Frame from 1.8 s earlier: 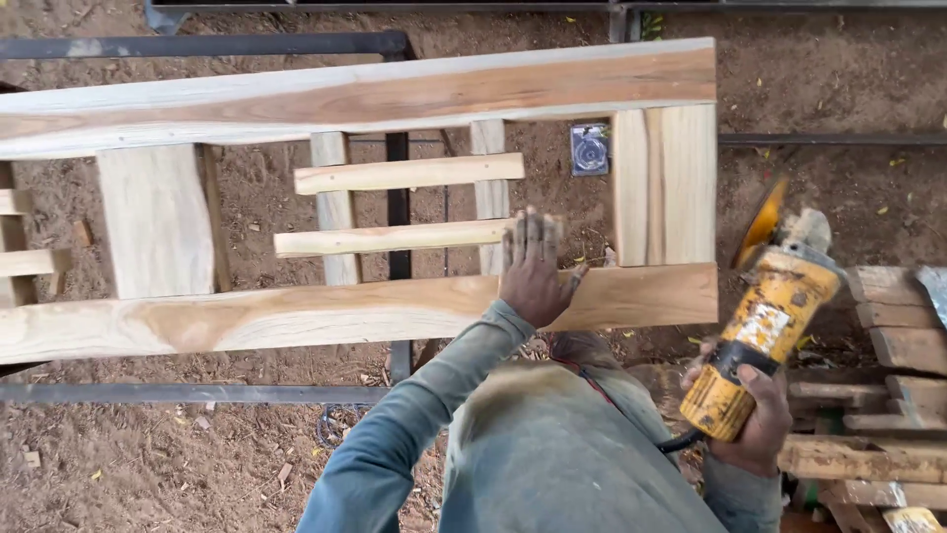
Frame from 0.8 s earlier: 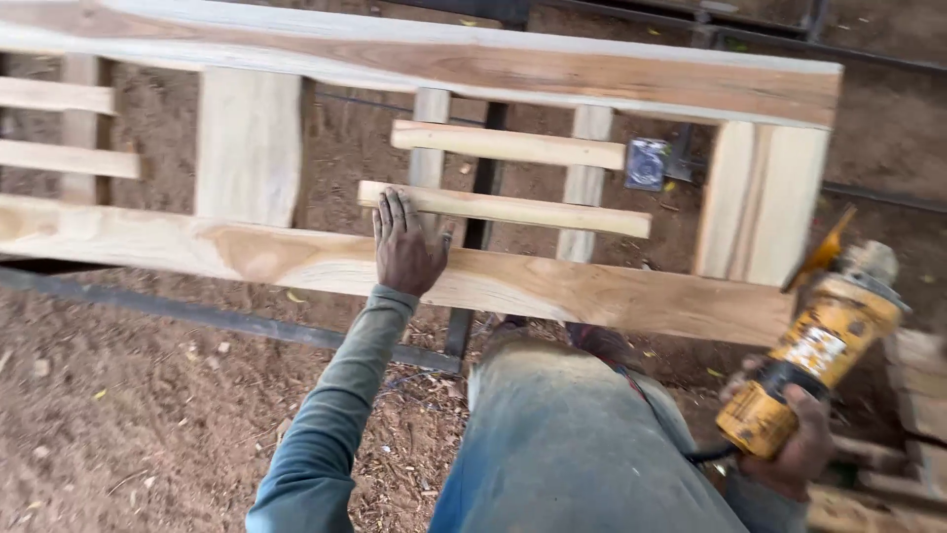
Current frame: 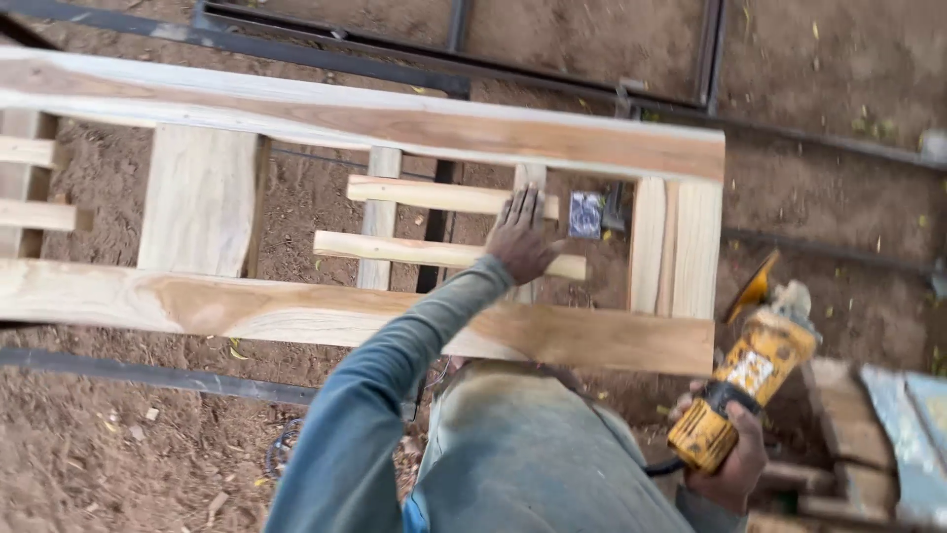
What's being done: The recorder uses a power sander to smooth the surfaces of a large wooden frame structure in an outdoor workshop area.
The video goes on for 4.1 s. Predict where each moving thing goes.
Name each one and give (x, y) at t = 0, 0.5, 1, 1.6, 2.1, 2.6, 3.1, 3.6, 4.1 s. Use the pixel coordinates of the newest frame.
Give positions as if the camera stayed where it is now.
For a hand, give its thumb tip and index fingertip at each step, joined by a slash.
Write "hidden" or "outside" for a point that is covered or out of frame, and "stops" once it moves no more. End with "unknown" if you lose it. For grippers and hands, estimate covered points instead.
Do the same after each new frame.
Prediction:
yellow corded disc sander: (755, 361) (709, 350) (551, 273) (295, 358) (205, 439) outside outside outside outside
left hand: (565, 239)/(537, 192) (340, 241)/(301, 224) (323, 390)/(322, 382) outside/(197, 532) outside outside outside outside outside
right hand: (738, 409)/(706, 386) (698, 389)/(677, 365) (563, 328)/(548, 302) (334, 382)/(315, 369) (216, 489)/(229, 465) outside outside outside outside

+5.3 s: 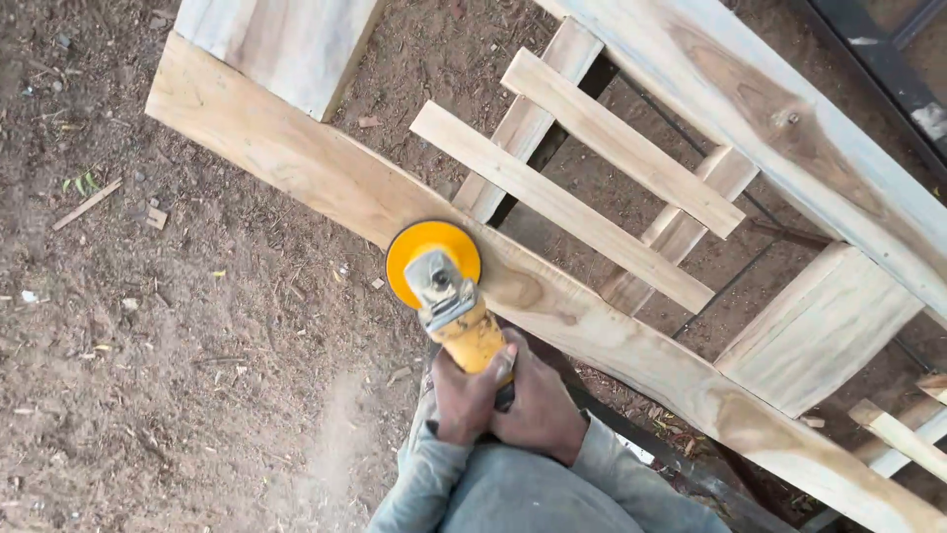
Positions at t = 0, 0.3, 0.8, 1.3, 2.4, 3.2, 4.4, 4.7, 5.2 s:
yellow corded disc sander: (466, 333) (497, 301) (524, 276) (736, 72) (441, 322) (471, 291) (626, 257) (630, 251) (660, 208)
left hand: (512, 345)/(500, 330) (540, 324)/(525, 310) (572, 289)/(556, 278) (795, 95)/(754, 88) (490, 333)/(477, 317) (513, 318)/(499, 297) (654, 304)/(631, 273) (645, 302)/(620, 282) (648, 251)/(634, 241)
right hand: (479, 393)/(496, 332) (504, 382)/(527, 305) (554, 341)/(562, 264) (724, 165)/(733, 108) (466, 384)/(472, 322) (475, 364)/(509, 294) (579, 317)/(631, 276) (559, 289)/(616, 286) (579, 219)/(632, 245)

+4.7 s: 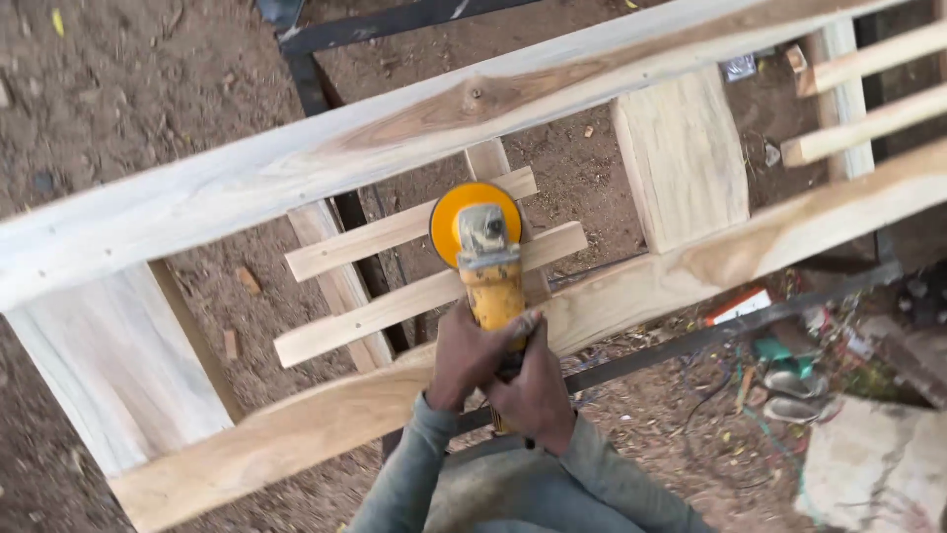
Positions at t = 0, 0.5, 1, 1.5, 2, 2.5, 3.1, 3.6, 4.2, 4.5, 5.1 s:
yellow corded disc sander: (493, 289) (474, 248) (524, 396) (509, 367) (482, 279) (436, 184) (524, 396) (529, 401) (462, 206) (487, 293) (553, 412)
left hand: (532, 314)/(514, 307) (498, 282)/(491, 274) (539, 438)/(533, 405) (504, 409)/(499, 378) (476, 314)/(468, 293) (432, 225)/(440, 219) (525, 435)/(519, 405) (523, 445)/(506, 409) (461, 248)/(463, 235) (487, 340)/(483, 319) (559, 453)/(538, 409)
right hand: (478, 369)/(514, 313) (437, 317)/(490, 282) (466, 457)/(513, 428) (437, 396)/(477, 392) (398, 299)/(448, 293) (351, 237)/(423, 225) (447, 426)/(486, 421) (458, 420)/(494, 419) (385, 246)/(443, 241) (408, 335)/(461, 326) (485, 446)/(522, 438)

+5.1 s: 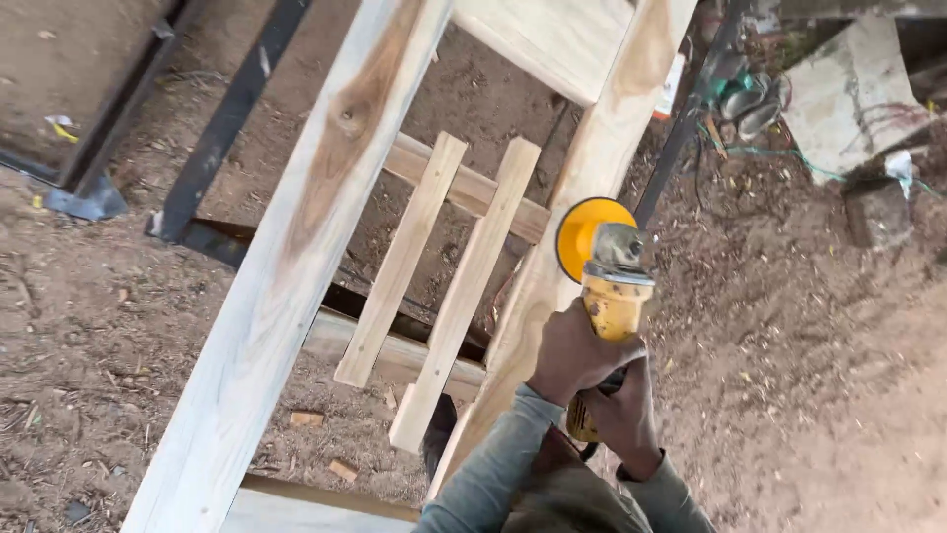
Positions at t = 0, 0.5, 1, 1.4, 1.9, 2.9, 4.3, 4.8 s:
yellow corded disc sander: (611, 309) (595, 212) (583, 190) (513, 339) outside (493, 443) (594, 223) (506, 394)
left hand: (641, 341)/(597, 316) (632, 227)/(595, 219) (624, 204)/(584, 206) (558, 352)/(525, 340) outside/(468, 523) (536, 419)/(517, 411) (645, 221)/(614, 220) (556, 393)/(531, 381)
right hand: (578, 378)/(602, 348) (592, 288)/(605, 238) (600, 270)/(598, 232) (554, 403)/(547, 360) outside (561, 485)/(514, 413) (634, 297)/(620, 217) (554, 467)/(536, 379)

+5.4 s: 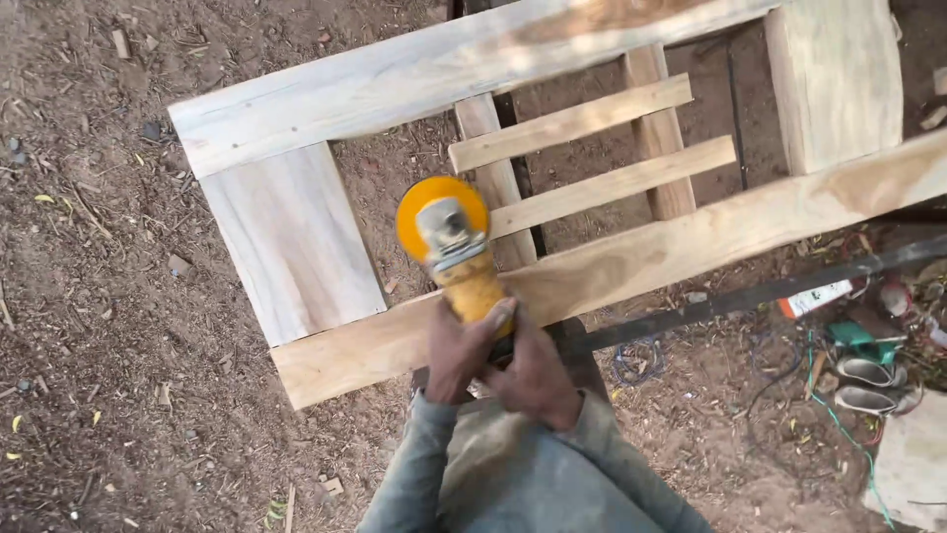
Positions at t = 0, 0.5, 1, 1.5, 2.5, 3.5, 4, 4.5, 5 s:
yellow corded disc sander: (469, 284) (544, 222) (788, 179) (770, 178) (510, 215) (646, 372) (774, 137) (774, 317) (719, 308)
left hand: (506, 306)/(494, 295) (587, 238)/(573, 231) (834, 202)/(796, 194) (807, 205)/(771, 203) (550, 231)/(529, 223) (697, 372)/(668, 361) (818, 157)/(778, 155) (834, 333)/(779, 309) (770, 345)/(718, 311)
right hand: (467, 363)/(490, 305) (562, 298)/(583, 224) (761, 254)/(792, 226) (743, 246)/(772, 213) (514, 296)/(531, 237) (686, 426)/(669, 343) (766, 215)/(780, 170) (762, 387)/(776, 341) (689, 383)/(711, 341)

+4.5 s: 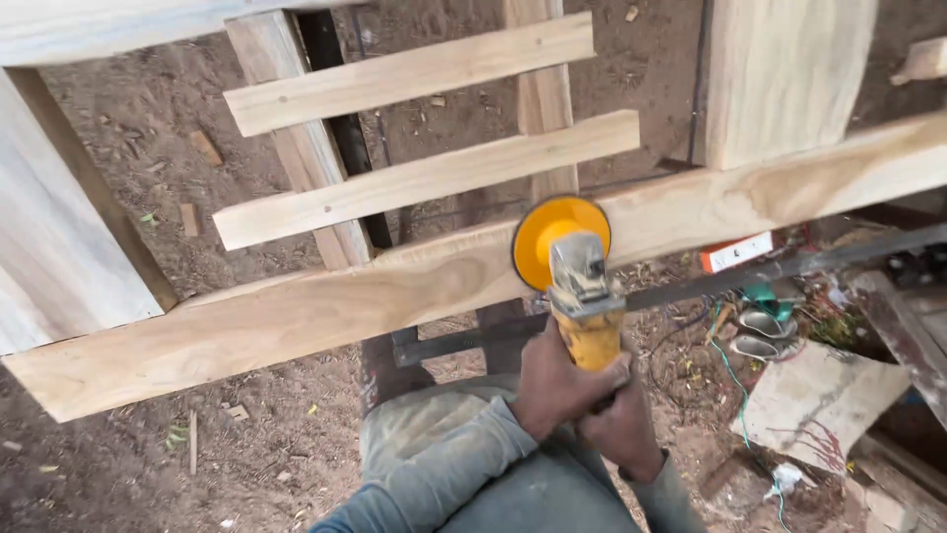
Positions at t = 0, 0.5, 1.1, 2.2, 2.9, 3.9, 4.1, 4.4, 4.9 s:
yellow corded disc sander: (589, 329) (501, 326) (276, 221) (538, 137) (622, 478) (705, 426) (785, 417) (808, 398) (824, 343)
left hand: (626, 361)/(590, 322) (522, 384)/(497, 329) (323, 256)/(325, 239) (581, 186)/(560, 177) outside/(573, 488) (589, 507)/(640, 435) (615, 338)/(610, 257) (640, 216)/(642, 144) (449, 262)/(410, 210)
right hand: (567, 403)/(597, 351) (469, 403)/(503, 356) (296, 315)/(314, 257) (512, 236)/(555, 181) (557, 498)/(600, 473) (669, 460)/(681, 426) (742, 448)/(756, 411) (772, 426)/(775, 395) (744, 405)/(778, 375)

